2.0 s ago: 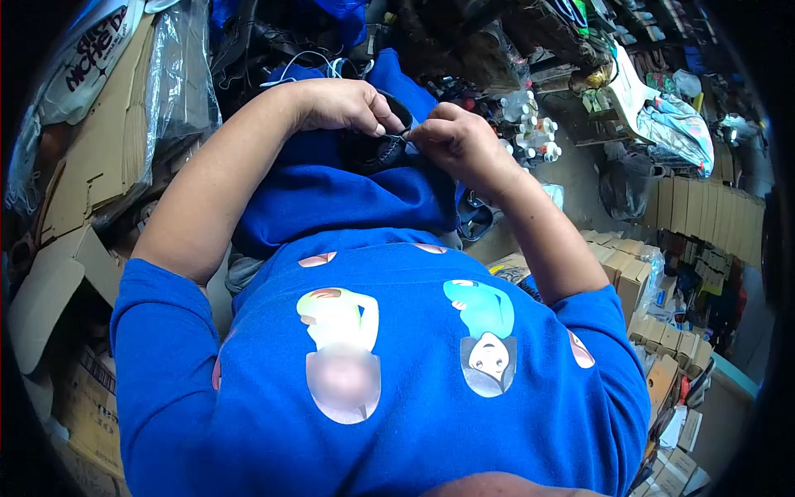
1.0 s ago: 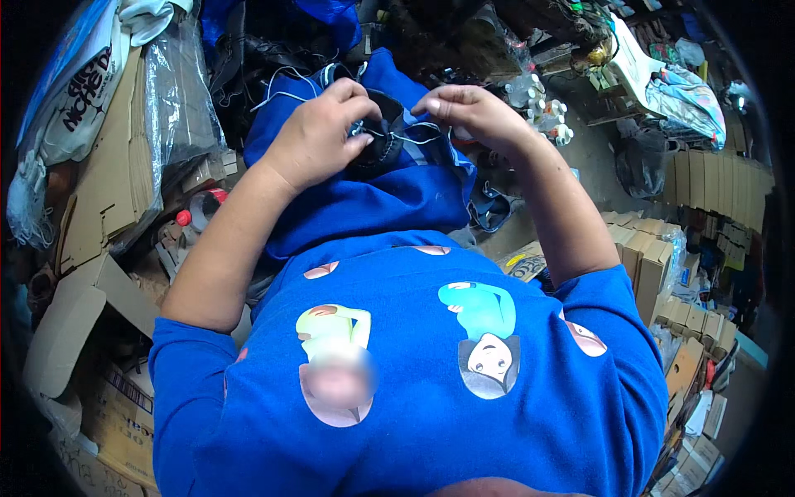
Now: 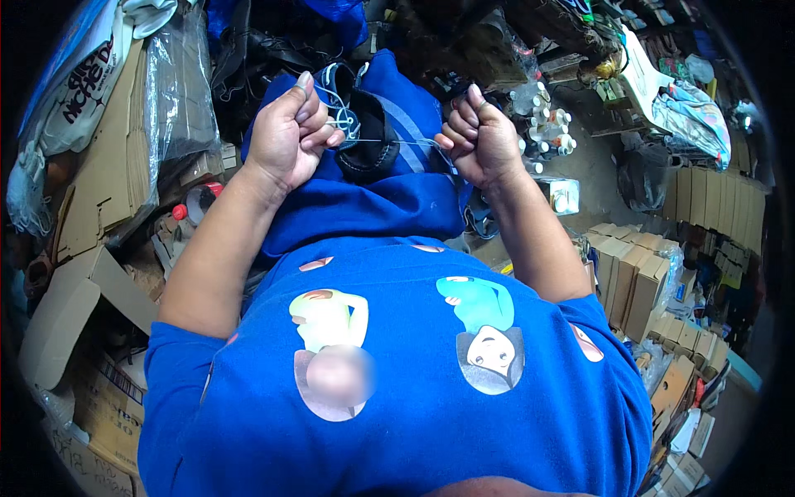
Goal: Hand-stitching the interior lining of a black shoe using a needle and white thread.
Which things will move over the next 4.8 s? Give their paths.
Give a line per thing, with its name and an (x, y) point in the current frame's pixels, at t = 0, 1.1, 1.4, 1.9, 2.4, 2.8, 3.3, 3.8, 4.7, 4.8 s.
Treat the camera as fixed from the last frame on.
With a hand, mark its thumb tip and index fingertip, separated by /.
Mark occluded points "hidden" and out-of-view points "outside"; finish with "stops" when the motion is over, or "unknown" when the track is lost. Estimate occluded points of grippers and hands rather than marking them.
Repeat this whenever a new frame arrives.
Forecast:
black leather shoe: (365, 128) (384, 110) (389, 103) (385, 104) (369, 97) (374, 113) (380, 120) (374, 149) stops
white thread with needle: (393, 142) (388, 147) (387, 137) (378, 135) (278, 98) (299, 102) (419, 167) (411, 151) (406, 151) (405, 149)
left hand: (302, 72)/(296, 115) (343, 137)/(330, 119) (345, 130)/(338, 109) (332, 74)/(328, 67) (381, 178)/(368, 142) (394, 184)/(381, 168) (391, 186)/(379, 168) (394, 134)/(392, 126) (394, 131)/(407, 129) (396, 134)/(410, 131)
right hand: (475, 83)/(479, 123) (433, 153)/(433, 173) (422, 153)/(428, 165) (412, 137)/(413, 153) (395, 135)/(404, 147) (412, 127)/(426, 136) (428, 180)/(456, 183) (441, 167)/(424, 151) (437, 161)/(419, 145) (436, 158)/(418, 144)

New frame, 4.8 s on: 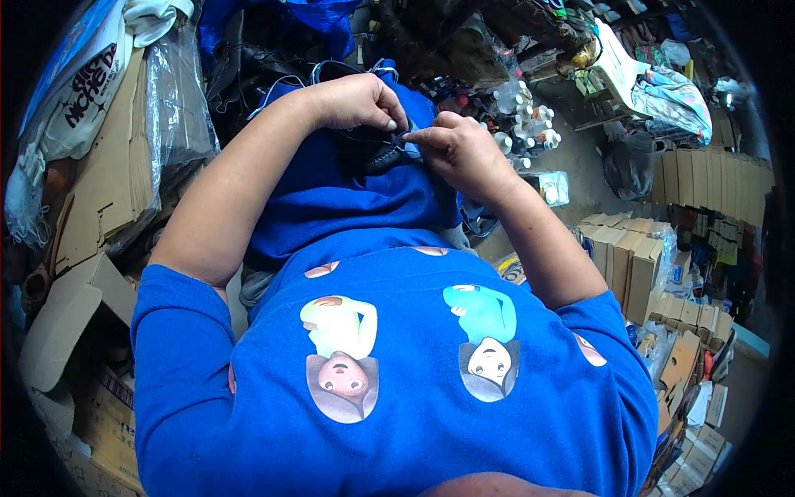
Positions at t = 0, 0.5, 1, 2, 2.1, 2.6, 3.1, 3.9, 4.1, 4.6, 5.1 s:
black leather shoe: (373, 145) (372, 146) (371, 119) (372, 119) (372, 117) (372, 120) (377, 117) (377, 108) (377, 121) (377, 111) (375, 110)
white thread with needle: (400, 145) (391, 142) (379, 141) (387, 142) (386, 142) (388, 141) (396, 147) (395, 150) (396, 138) (418, 141) (317, 89)
left hand: (391, 132)/(403, 129) (383, 141)/(399, 132) (336, 144)/(357, 134) (353, 143)/(370, 136) (355, 141)/(370, 134) (357, 140)/(375, 133) (369, 144)/(382, 135) (382, 145)/(379, 138) (358, 139)/(357, 133) (373, 140)/(380, 132) (366, 139)/(367, 135)
right hand: (430, 152)/(412, 139) (421, 145)/(408, 139) (420, 169)/(401, 147) (421, 148)/(403, 139) (421, 151)/(402, 140) (422, 154)/(401, 140) (415, 158)/(399, 143) (395, 145)/(398, 140) (417, 138)/(420, 134) (454, 143)/(455, 146) (409, 146)/(405, 142)

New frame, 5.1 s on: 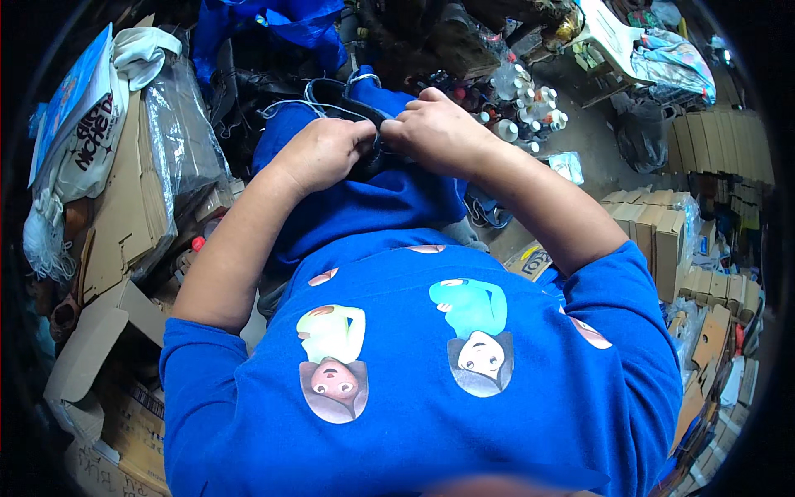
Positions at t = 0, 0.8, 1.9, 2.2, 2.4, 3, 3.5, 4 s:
black leather shoe: (363, 116) (343, 139) (357, 149) (359, 151) (358, 151) (364, 153) (360, 152) (352, 130)
white thread with needle: (304, 104) (339, 159) (382, 132) (380, 141) (381, 142) (379, 145) (371, 147) (387, 148)
left hand: (359, 144)/(360, 141) (177, 135)/(220, 155) (361, 137)/(362, 121) (368, 142)/(368, 135) (365, 140)/(372, 135) (362, 150)/(384, 139) (356, 141)/(368, 131) (346, 152)/(336, 123)
right hand: (402, 145)/(399, 142) (480, 45)/(458, 55) (401, 129)/(389, 120) (395, 144)/(385, 136) (401, 148)/(388, 136) (407, 154)/(391, 147) (399, 143)/(386, 143) (396, 115)/(394, 123)

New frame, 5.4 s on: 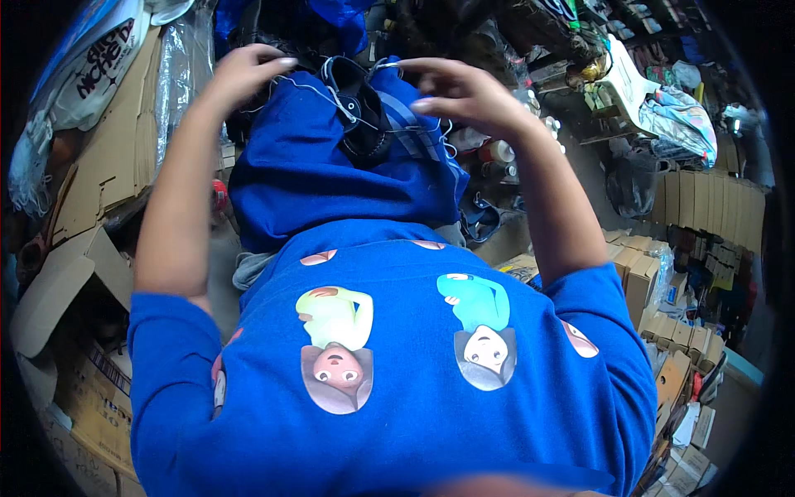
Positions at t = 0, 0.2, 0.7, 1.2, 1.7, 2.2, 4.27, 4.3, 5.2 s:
black leather shoe: (360, 114) (365, 114) (379, 99) (380, 105) (382, 108) (381, 139) (378, 113) stops
white thread with needle: (335, 102) (362, 118) (376, 124) (329, 93) (411, 153) (415, 142) (392, 132) (394, 132) (398, 139)
left hand: (291, 64)/(277, 54) (357, 80)/(325, 74) (339, 66)/(329, 43) (398, 167)/(390, 150) (401, 170)/(389, 151) (397, 125)/(405, 117) (361, 140)/(370, 133) (365, 136)/(374, 129) (361, 141)/(378, 135)
right hand: (417, 113)/(402, 69) (383, 130)/(385, 110) (405, 135)/(411, 150) (405, 127)/(416, 130) (425, 162)/(442, 166) (439, 159)/(428, 146) (430, 167)/(411, 146) (431, 166)/(412, 145) (431, 150)/(410, 137)

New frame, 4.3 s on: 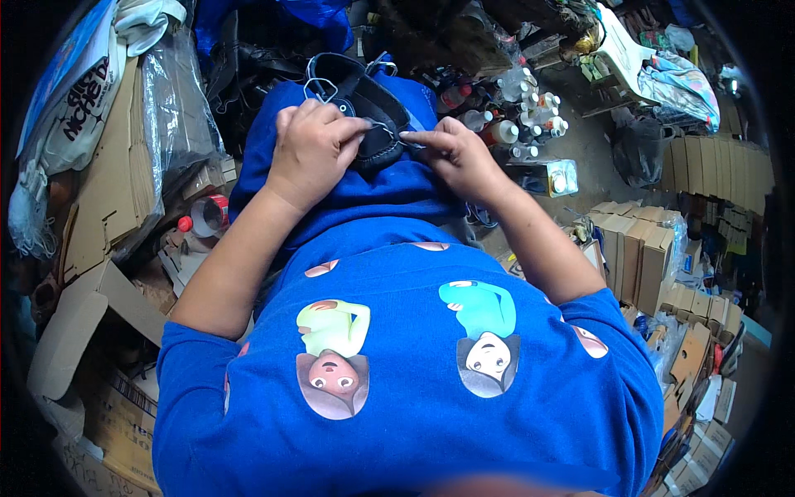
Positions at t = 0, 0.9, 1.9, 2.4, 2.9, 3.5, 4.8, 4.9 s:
black leather shoe: (365, 109) (370, 111) (373, 99) (369, 98) (361, 98) (342, 110) (342, 119) (342, 119)
white thread with needle: (385, 129) (390, 136) (389, 135) (408, 135) (408, 137) (388, 118) (384, 141) (387, 136)
left hand: (355, 138)/(363, 129) (352, 142)/(369, 134) (378, 141)/(377, 132) (370, 133)/(371, 126) (368, 133)/(368, 130) (306, 149)/(309, 146) (271, 139)/(290, 148) (321, 168)/(308, 187)
right hand: (428, 158)/(405, 140) (425, 141)/(403, 131) (400, 144)/(400, 139) (431, 149)/(433, 144) (430, 122)/(431, 114) (496, 114)/(489, 115) (510, 62)/(448, 57) (473, 132)/(450, 135)

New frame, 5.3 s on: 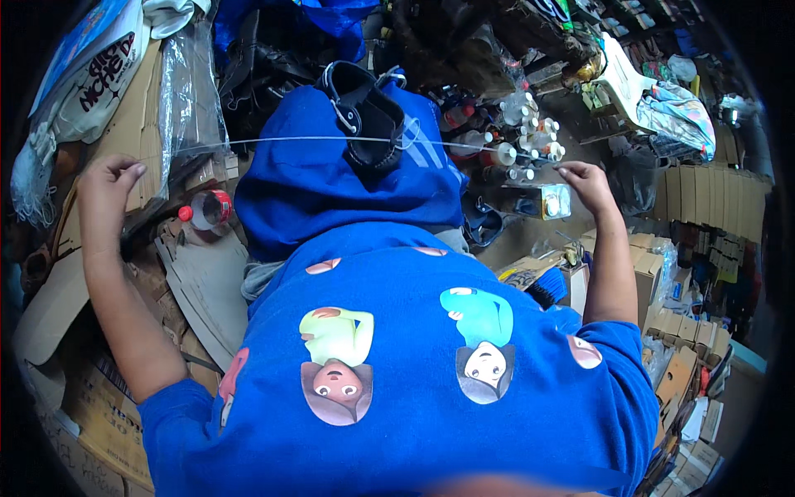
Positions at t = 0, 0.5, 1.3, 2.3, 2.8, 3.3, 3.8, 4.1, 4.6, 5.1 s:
black leather shoe: (369, 118) (371, 120) (372, 147) (375, 150) (376, 148) (370, 149) (367, 120) (369, 121) (365, 119) (362, 117)
white thread with needle: (373, 139) (398, 145) (404, 144) (391, 149) (397, 156) (395, 151) (414, 133) (406, 140) (395, 139) (399, 136)
left hand: (138, 173)/(133, 172) (187, 136)/(193, 98) (390, 134)/(398, 122) (370, 148)/(399, 146) (370, 147)/(396, 145) (377, 138)/(385, 125) (329, 124)/(334, 108) (296, 59)/(306, 47) (281, 57)/(276, 93) (298, 60)/(289, 97)
right hand: (559, 172)/(557, 167) (519, 211)/(505, 202) (419, 144)/(413, 137) (420, 160)/(405, 151) (419, 147)/(398, 146) (409, 155)/(398, 148) (575, 133)/(546, 121) (468, 155)/(469, 156) (466, 171)/(484, 182) (454, 175)/(472, 183)

